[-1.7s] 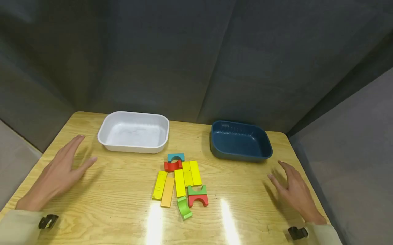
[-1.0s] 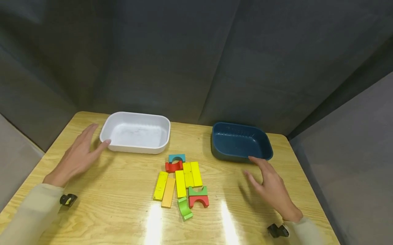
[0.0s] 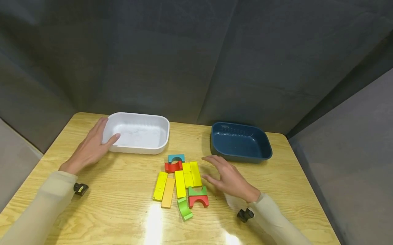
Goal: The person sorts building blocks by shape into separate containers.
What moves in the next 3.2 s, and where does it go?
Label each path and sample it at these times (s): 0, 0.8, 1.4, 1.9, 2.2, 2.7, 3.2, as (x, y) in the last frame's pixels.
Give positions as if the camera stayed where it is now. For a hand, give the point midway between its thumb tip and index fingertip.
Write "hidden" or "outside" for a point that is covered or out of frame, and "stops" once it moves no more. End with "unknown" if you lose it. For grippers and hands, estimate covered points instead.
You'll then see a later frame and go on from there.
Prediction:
yellow rectangular block: (196, 174) (196, 174) (196, 173) (195, 174) (196, 172) (194, 162) (180, 147)
right hand: (208, 166) (200, 171) (200, 173) (199, 173) (200, 171) (199, 162) (185, 148)

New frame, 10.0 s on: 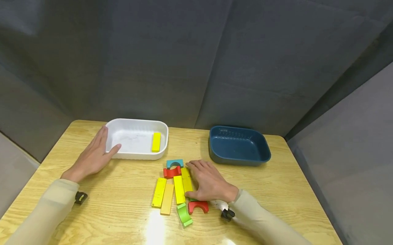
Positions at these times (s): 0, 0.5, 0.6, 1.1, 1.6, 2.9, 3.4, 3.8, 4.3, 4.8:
yellow rectangular block: (187, 180) (187, 180) (187, 180) (187, 180) (187, 180) (189, 179) (189, 174) (187, 168) (182, 162) (176, 154)
right hand: (192, 177) (191, 177) (191, 177) (191, 178) (191, 178) (193, 177) (194, 172) (191, 168) (187, 162) (181, 154)

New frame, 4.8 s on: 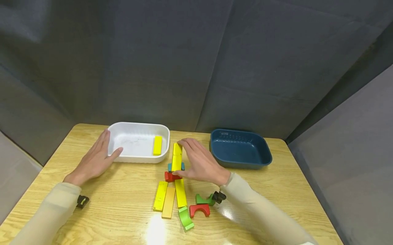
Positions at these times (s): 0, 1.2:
yellow rectangular block: (177, 157) (156, 139)
right hand: (182, 157) (162, 139)

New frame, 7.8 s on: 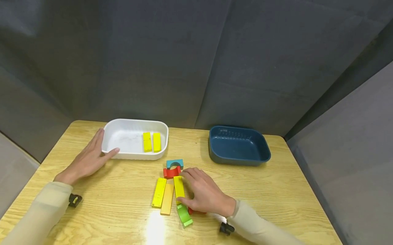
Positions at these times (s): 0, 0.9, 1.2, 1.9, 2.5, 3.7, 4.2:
yellow rectangular block: (179, 189) (179, 190) (179, 190) (181, 189) (181, 186) (177, 167) (166, 153)
right hand: (185, 185) (184, 187) (183, 188) (184, 187) (185, 184) (180, 167) (171, 153)

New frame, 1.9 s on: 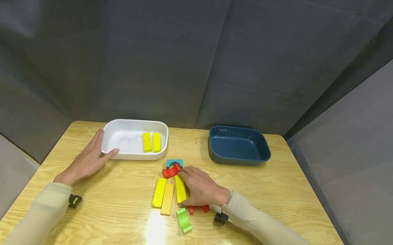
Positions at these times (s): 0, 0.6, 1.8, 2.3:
yellow rectangular block: (181, 189) (181, 186) (176, 167) (166, 153)
right hand: (184, 187) (185, 184) (180, 167) (171, 153)

